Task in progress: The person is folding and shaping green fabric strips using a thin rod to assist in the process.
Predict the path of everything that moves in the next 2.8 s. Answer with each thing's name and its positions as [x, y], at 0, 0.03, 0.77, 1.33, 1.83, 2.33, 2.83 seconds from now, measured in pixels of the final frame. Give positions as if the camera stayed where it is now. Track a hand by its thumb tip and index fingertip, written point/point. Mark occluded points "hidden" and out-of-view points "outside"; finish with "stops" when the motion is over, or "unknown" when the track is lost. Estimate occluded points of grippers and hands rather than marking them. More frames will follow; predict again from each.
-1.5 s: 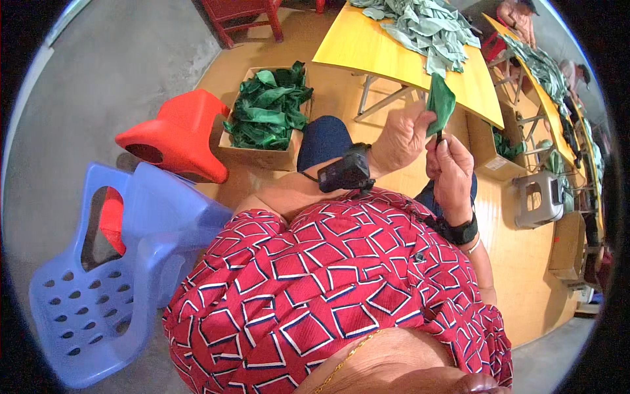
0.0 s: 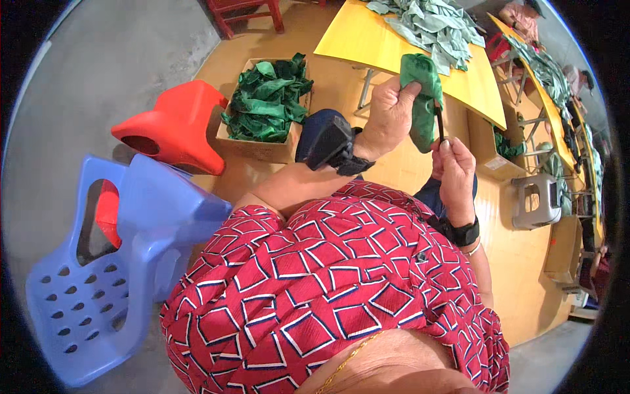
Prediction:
dark green fabric strip: [422, 97] [422, 97] [434, 111] [430, 91] [446, 97] [434, 97] [442, 103]
left hand: [420, 84]/[433, 88] [420, 84]/[432, 89] [432, 123]/[433, 127] [434, 83]/[436, 95] [450, 111]/[448, 109] [435, 78]/[439, 85] [449, 109]/[444, 105]
right hand: [444, 142]/[434, 147] [444, 142]/[434, 147] [447, 135]/[437, 142] [434, 139]/[425, 140] [447, 134]/[438, 138] [448, 138]/[440, 134] [452, 134]/[440, 146]

